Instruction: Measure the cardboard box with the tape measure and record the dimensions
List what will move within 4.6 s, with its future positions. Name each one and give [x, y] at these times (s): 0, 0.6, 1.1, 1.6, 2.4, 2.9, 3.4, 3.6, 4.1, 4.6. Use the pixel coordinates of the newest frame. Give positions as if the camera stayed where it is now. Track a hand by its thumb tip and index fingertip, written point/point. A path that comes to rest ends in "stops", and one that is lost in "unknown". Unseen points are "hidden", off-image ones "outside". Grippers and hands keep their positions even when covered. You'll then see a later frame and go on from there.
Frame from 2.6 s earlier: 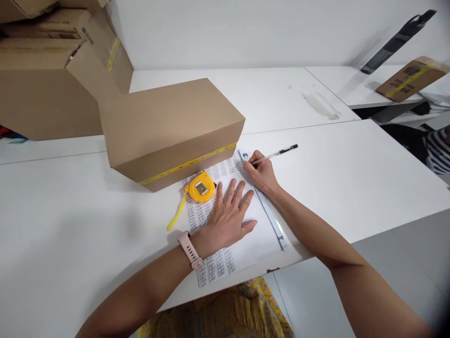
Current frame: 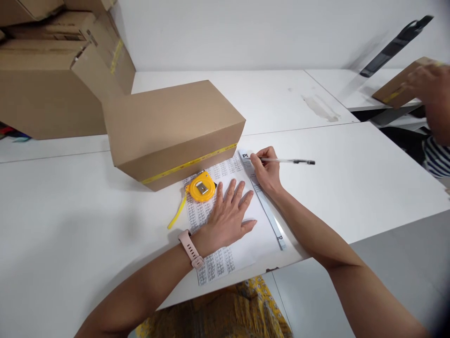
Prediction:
yellow tape measure: [202, 188] [202, 188] [202, 188] [202, 188] [202, 188] [202, 188] [205, 189] [202, 187] [173, 153] [19, 141]
black and clear pen: [281, 161] [274, 156] [273, 155] [273, 156] [280, 162] [261, 176] stops
right hand: [250, 155]/[257, 160] [246, 161]/[254, 167] [246, 163]/[253, 167] [246, 162]/[253, 167] [256, 152]/[258, 157] [267, 159]/[255, 146] [265, 156]/[256, 146] [268, 155]/[260, 146] [204, 126]/[198, 149] [254, 65]/[265, 77]

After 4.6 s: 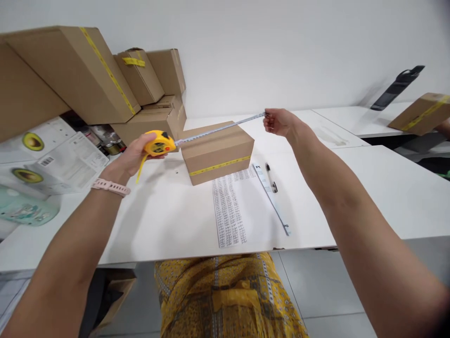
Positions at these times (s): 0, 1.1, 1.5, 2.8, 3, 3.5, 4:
yellow tape measure: [160, 144] [163, 147] [172, 139] [175, 157] stops
cardboard box with yellow tape stripe: [217, 151] [217, 151] [217, 151] [229, 166] stops
left hand: [158, 134]/[167, 140] [162, 134]/[167, 138] [172, 126]/[176, 131] [174, 147]/[181, 150] stops
right hand: [260, 112]/[266, 117] [238, 131]/[242, 136] [253, 130]/[258, 135] [262, 149]/[270, 154] [262, 149]/[270, 154] [261, 146]/[269, 155] [258, 145]/[267, 153]

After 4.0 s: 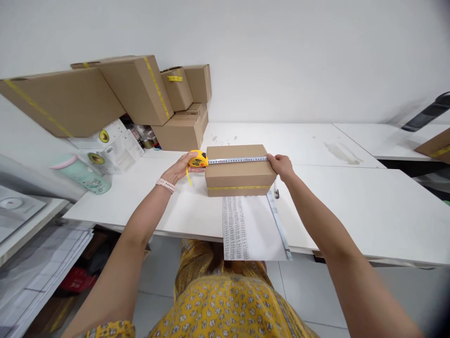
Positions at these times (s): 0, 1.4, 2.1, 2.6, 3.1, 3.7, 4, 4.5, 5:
yellow tape measure: [198, 160] [195, 155] [245, 184] [252, 191] [206, 193] [221, 181] [245, 210] [253, 217] [254, 218]
cardboard box with yellow tape stripe: [240, 170] [240, 170] [240, 170] [240, 170] [240, 170] [246, 164] stops
left hand: [199, 153]/[203, 154] [197, 151]/[202, 149] [252, 173]/[249, 180] [259, 182]/[254, 187] [213, 193]/[206, 185] [230, 186]/[223, 172] [254, 213]/[250, 204] [264, 225]/[256, 212] [265, 227]/[256, 213]
right hand: [267, 155]/[274, 163] [272, 145]/[276, 154] [238, 139]/[243, 146] [237, 143]/[241, 147] [282, 162]/[275, 157] [269, 144]/[267, 147] [271, 144]/[263, 139] [272, 148]/[256, 143] [271, 147]/[257, 143]

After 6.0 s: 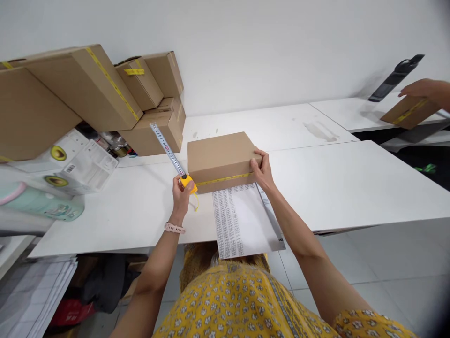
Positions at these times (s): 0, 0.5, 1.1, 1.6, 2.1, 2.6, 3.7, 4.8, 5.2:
yellow tape measure: [188, 184] [212, 194] [228, 185] [211, 148] stops
black and clear pen: [265, 180] [265, 180] [265, 180] [265, 180] [260, 168] [270, 190] [248, 206] [229, 171] [231, 172]
left hand: [193, 181]/[185, 177] [218, 207]/[218, 185] [234, 204]/[230, 170] [214, 158]/[213, 142] [217, 160]/[216, 142] [218, 157]/[216, 142] [224, 174]/[227, 164] [232, 205]/[237, 201] [232, 204]/[238, 201]
right hand: [252, 159]/[255, 151] [280, 147]/[273, 141] [244, 163]/[235, 167] [268, 164]/[270, 164] [273, 173]/[272, 172] [287, 198]/[282, 194] [244, 191]/[247, 194] [239, 189]/[245, 193] [237, 188]/[245, 193]

